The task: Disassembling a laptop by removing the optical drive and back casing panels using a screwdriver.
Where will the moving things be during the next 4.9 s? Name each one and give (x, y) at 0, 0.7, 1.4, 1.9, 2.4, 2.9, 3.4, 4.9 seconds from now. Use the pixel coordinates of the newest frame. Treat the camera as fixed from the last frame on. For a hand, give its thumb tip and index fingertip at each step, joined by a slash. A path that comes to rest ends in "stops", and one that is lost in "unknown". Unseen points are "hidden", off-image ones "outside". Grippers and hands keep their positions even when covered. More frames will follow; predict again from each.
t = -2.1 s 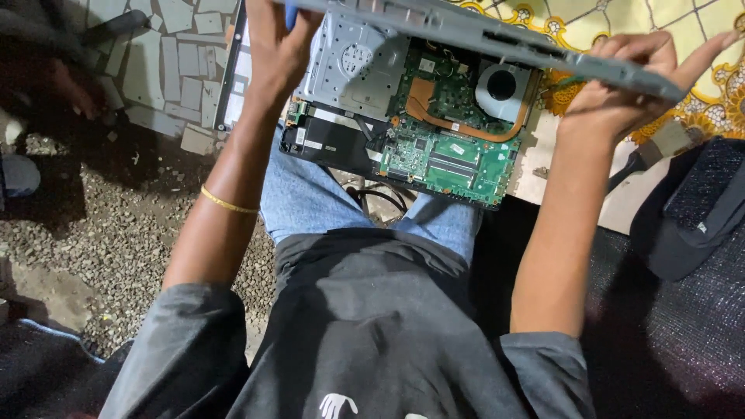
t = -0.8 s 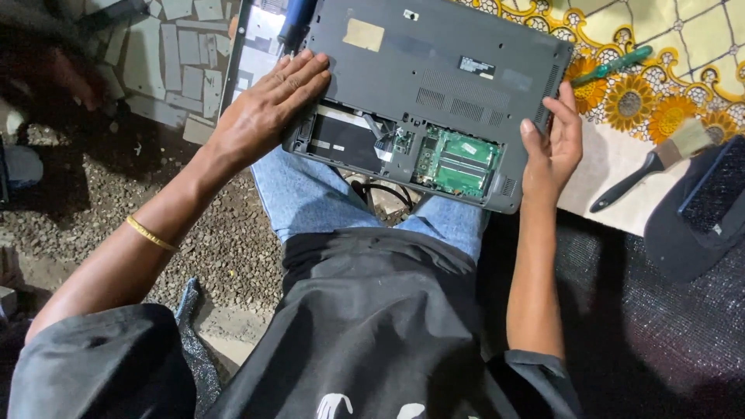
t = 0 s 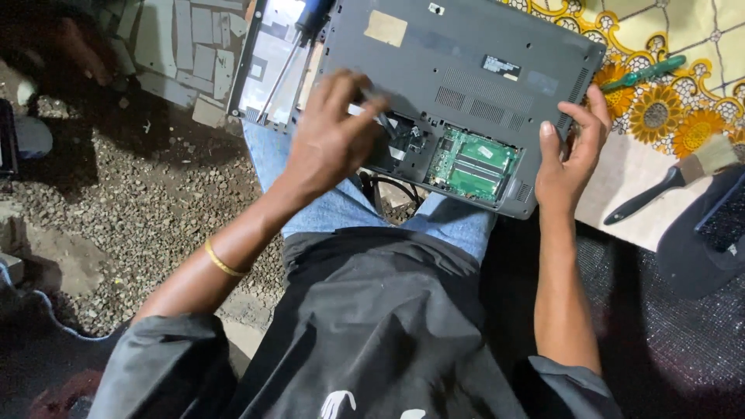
grey laptop bottom cover: (454, 91) (473, 81) stops
translucent drive caddy with black rails: hidden hidden hidden (375, 113) (381, 113) (388, 114) (384, 125) (379, 154)
black drive connector with cable: (385, 123) (447, 137) (463, 125) (464, 120) (466, 125) (471, 118) (470, 118) (465, 122)
left hand: (376, 115)/(380, 91) (437, 148)/(446, 129) unknown
right hand: (544, 126)/(560, 107) (485, 138)/(493, 115) (455, 134)/(467, 118) (454, 125)/(466, 110) (457, 126)/(467, 111) (458, 120)/(470, 105) (456, 130)/(470, 108) (449, 130)/(460, 111)

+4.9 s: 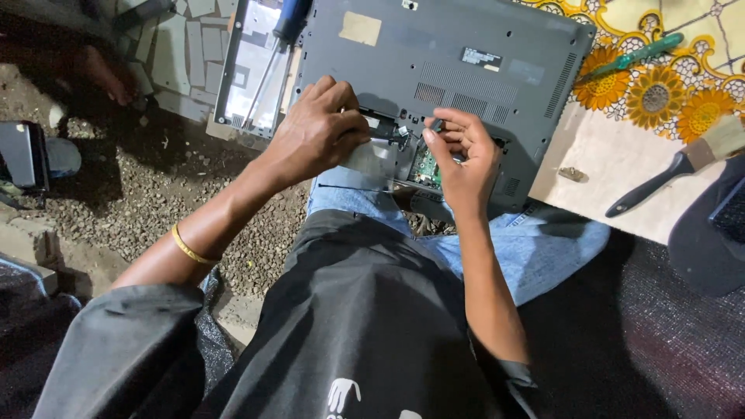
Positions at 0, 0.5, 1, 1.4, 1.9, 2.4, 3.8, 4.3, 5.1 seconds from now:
translucent drive caddy with black rails: (363, 161) hidden hidden hidden (352, 135) (353, 130) (356, 128) (356, 130) (360, 122)
left hand: (369, 134)/(365, 127) (346, 185)/(339, 162) (374, 161)/(368, 167) (360, 216)/(356, 218) (328, 123)/(329, 121) (345, 116)/(334, 84) (348, 144)/(350, 150) (348, 148)/(352, 157) (373, 146)/(373, 159)
right hand: (427, 132)/(438, 112) (435, 125)/(445, 109) (437, 119)/(448, 102) (435, 118)/(445, 102) (428, 126)/(438, 110) (428, 134)/(438, 110) (431, 123)/(440, 106) stops

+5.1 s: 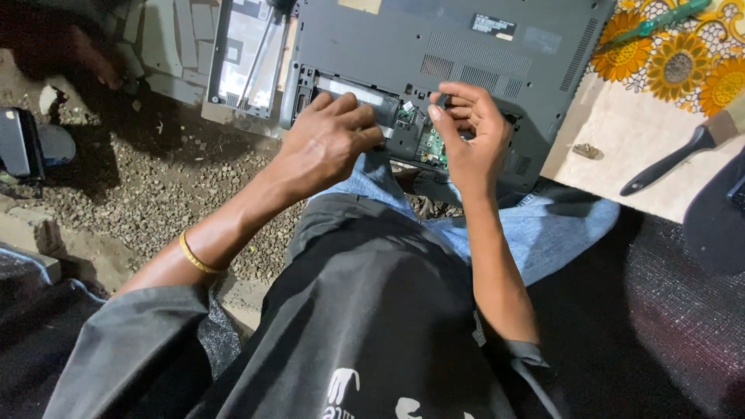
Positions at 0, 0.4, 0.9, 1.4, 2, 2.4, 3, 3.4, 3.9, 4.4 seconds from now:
translucent drive caddy with black rails: (359, 107) (355, 112) (359, 114) (356, 117) (356, 122) (353, 121) (362, 123) (359, 116) (347, 119) (355, 116)
black drive connector with cable: (442, 101) (442, 104) (437, 107) (405, 121) (391, 149) (398, 146) (399, 139) (417, 135) (430, 127) (394, 152)
left hand: (372, 132)/(372, 145) (355, 157)/(375, 142) (347, 139)/(348, 116) (337, 83)/(317, 88) (333, 85)/(311, 84) (328, 95)/(317, 101) (364, 108)/(358, 96) (373, 125)/(375, 122) (290, 143)/(293, 139) (336, 118)/(331, 118)
right hand: (434, 104)/(443, 85) (433, 105)/(442, 87) (429, 108)/(433, 94) (393, 133)/(405, 107) (388, 150)/(396, 120) (390, 141)/(394, 122) (392, 139)/(394, 118) (404, 132)/(409, 124) (424, 122)/(428, 116) (383, 155)/(380, 144)

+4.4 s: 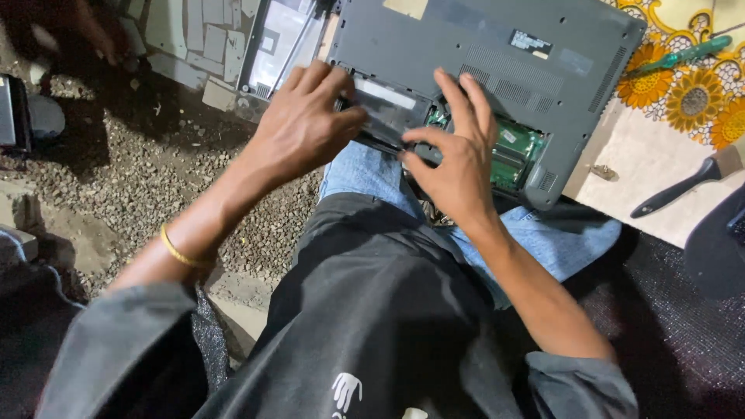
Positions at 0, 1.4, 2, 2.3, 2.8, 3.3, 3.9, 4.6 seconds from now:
translucent drive caddy with black rails: (384, 114) (382, 111) (385, 112) (383, 106) (384, 102) (384, 110) (378, 108) (360, 98)
left hand: (365, 115)/(360, 113) (357, 136)/(358, 121) (374, 141)/(376, 129) (410, 140)/(401, 138) (408, 144)/(409, 144) (384, 152)/(397, 146) (324, 151)/(323, 135) (324, 125)/(302, 108)
right hand: (408, 156)/(406, 144) (406, 145)/(408, 148) (411, 153)/(417, 144) (410, 153)/(424, 146) (412, 152)/(423, 149) (414, 152)/(425, 151) (381, 131)/(382, 131) (341, 119)/(340, 126)

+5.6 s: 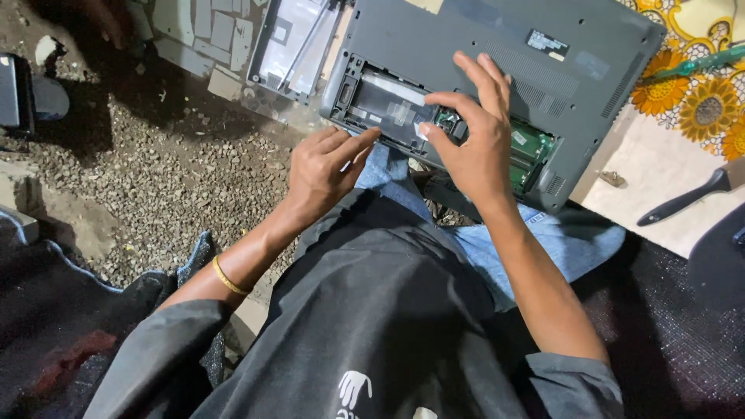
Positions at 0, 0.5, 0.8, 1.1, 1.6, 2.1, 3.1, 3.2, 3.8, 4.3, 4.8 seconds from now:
translucent drive caddy with black rails: (391, 108) (392, 112) (405, 93) (415, 85) (419, 110) (397, 101) (391, 115) stops
left hand: (367, 142)/(376, 128) (384, 126)/(375, 138) (377, 105)/(376, 107) (412, 132)/(419, 120) (408, 78)/(421, 44) (370, 70)/(374, 48) (367, 74)/(363, 72) (367, 75)/(363, 73) (374, 95)/(372, 84) (376, 111)/(376, 93) (394, 143)/(406, 104)
right hand: (425, 126)/(426, 106) (438, 120)/(435, 110) (449, 113)/(451, 88) (415, 114)/(411, 100) (431, 102)/(425, 91) (435, 105)/(433, 76) (424, 124)/(432, 128) (425, 122)/(431, 125) (433, 116)/(435, 113) stops

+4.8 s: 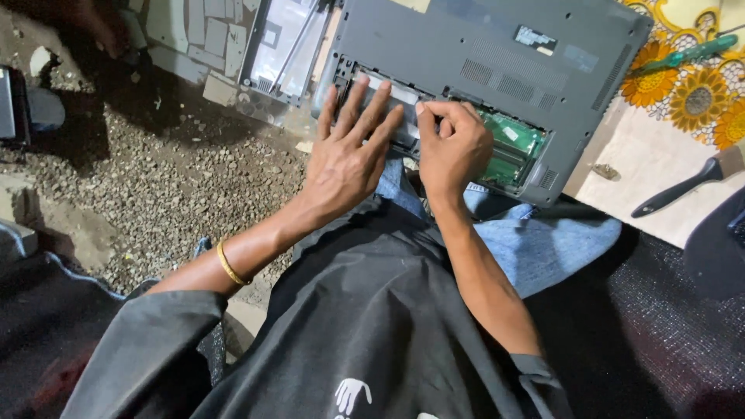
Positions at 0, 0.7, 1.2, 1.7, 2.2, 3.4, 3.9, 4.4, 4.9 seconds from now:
black drive connector with cable: (468, 98) (468, 98) (468, 98) (468, 98) (468, 98) (468, 98) (468, 98) (454, 94) (448, 120)
left hand: (388, 140)/(399, 102) (417, 134)/(426, 92) (341, 126)/(353, 108) (347, 115)/(344, 107) (338, 118)/(346, 111) (379, 141)/(396, 130) (387, 149)/(400, 128) (372, 142)/(372, 120) (354, 123)/(357, 99)
right hand: (425, 110)/(428, 111) (444, 139)/(442, 131) (427, 140)/(427, 131) (422, 138)/(419, 136) (423, 136)/(421, 134) (436, 130)/(430, 120) (458, 118)/(463, 104) (437, 103)/(456, 89) (449, 119)/(449, 112)

